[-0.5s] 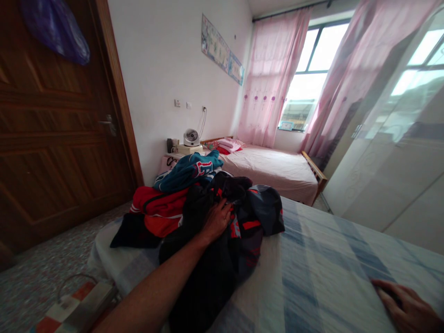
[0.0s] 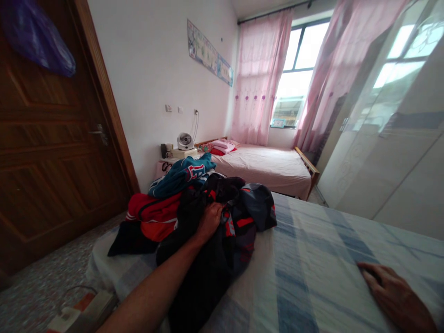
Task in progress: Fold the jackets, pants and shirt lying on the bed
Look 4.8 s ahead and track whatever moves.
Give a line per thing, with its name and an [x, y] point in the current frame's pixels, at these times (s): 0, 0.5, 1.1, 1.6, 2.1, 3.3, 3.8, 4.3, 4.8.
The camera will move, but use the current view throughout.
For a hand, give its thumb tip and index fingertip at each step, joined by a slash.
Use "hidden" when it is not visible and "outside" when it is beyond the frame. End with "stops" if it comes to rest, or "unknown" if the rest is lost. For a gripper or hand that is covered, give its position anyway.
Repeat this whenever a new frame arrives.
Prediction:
black and grey jacket with red print: [219, 239] [251, 266] [254, 275] [297, 244] [317, 306] [319, 271] [315, 273] [321, 277] [296, 278]
left hand: [221, 206]/[225, 210] outside [194, 254]/[188, 243] [227, 198]/[223, 194] [232, 224]/[228, 214] [254, 200]/[253, 190] [242, 264]/[257, 262] [236, 224]/[233, 217] unknown

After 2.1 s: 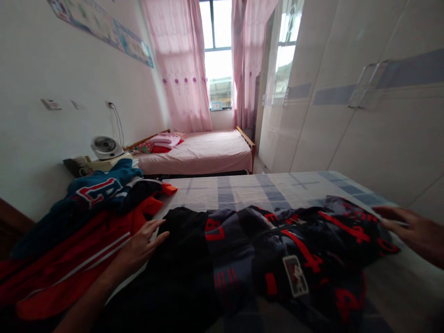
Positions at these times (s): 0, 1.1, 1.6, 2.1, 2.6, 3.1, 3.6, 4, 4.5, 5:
black and grey jacket with red print: [253, 264] [249, 237] [251, 236] [252, 240] [246, 243] [247, 236] [236, 169] [249, 218] [249, 222] [248, 228]
left hand: [167, 233]/[166, 222] [187, 196]/[186, 185] [182, 271]/[197, 260] [172, 230]/[172, 222] unknown
right hand: [366, 215]/[358, 209] [307, 192]/[304, 183] [315, 278]/[305, 273] [339, 222]/[324, 218] [293, 195]/[292, 194] [284, 199]/[285, 195] [313, 116]/[314, 123] [343, 221]/[338, 219] [353, 220]/[349, 218] [311, 221]/[308, 222]

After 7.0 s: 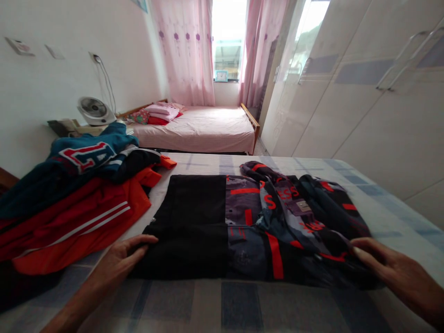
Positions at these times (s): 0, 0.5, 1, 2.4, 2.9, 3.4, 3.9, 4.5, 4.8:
black and grey jacket with red print: [257, 231] [255, 229] [255, 229] [255, 229] [258, 223] [246, 231] [248, 231] [255, 230] [255, 232]
left hand: [148, 243]/[154, 237] [185, 239]/[190, 219] [179, 241]/[182, 220] [256, 156]/[250, 157] [265, 154]/[263, 149] [208, 189]/[206, 183] [208, 217]/[208, 203] [173, 222]/[176, 210] [171, 240]/[176, 229]
right hand: [357, 248]/[351, 249] [289, 233]/[285, 215] [289, 233]/[286, 216] [290, 233]/[285, 216] [292, 234]/[287, 215] [313, 228]/[303, 220] [308, 225]/[302, 218] [318, 236]/[311, 231] [311, 258]/[304, 254]

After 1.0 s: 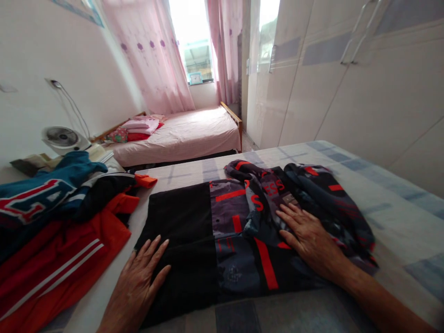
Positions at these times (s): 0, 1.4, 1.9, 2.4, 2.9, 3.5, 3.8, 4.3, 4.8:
black and grey jacket with red print: [246, 236] [246, 236] [250, 225] [239, 237] [243, 235] [248, 233] [250, 234] [252, 230] [251, 230]
left hand: [167, 268]/[167, 242] [232, 157]/[228, 158] [243, 152]/[241, 147] [182, 207]/[182, 198] [190, 236]/[189, 219] [143, 257]/[149, 239] [147, 276]/[155, 260] [171, 256]/[175, 236] [190, 258]/[193, 238]
right hand: [280, 231]/[275, 213] [281, 231]/[274, 213] [283, 232]/[276, 212] [301, 222]/[290, 215] [296, 220]/[290, 213] [306, 231]/[299, 227] [304, 255]/[297, 253] [305, 198]/[301, 184] unknown

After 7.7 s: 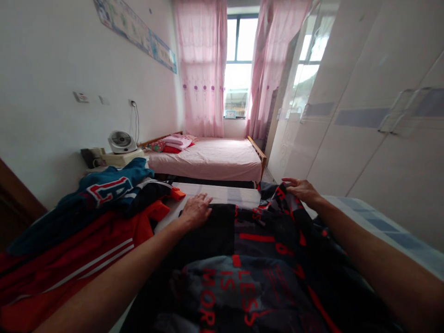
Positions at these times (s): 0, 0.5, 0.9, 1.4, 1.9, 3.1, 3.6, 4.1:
black and grey jacket with red print: [253, 268] [258, 273] [261, 294] [262, 284] [267, 293] [286, 286] [302, 288] [283, 306]
left hand: [211, 212]/[215, 203] [195, 218]/[202, 212] [197, 244]/[211, 231] [193, 218]/[199, 217] [175, 249]/[190, 246] [278, 205]/[271, 201] [281, 213]/[281, 197] outside
right hand: [286, 190]/[281, 180] [303, 188]/[297, 176] [321, 233]/[308, 213] [310, 209]/[301, 194] [326, 248]/[315, 227] [326, 255]/[312, 244] [325, 258]/[313, 250] [349, 250]/[328, 234]

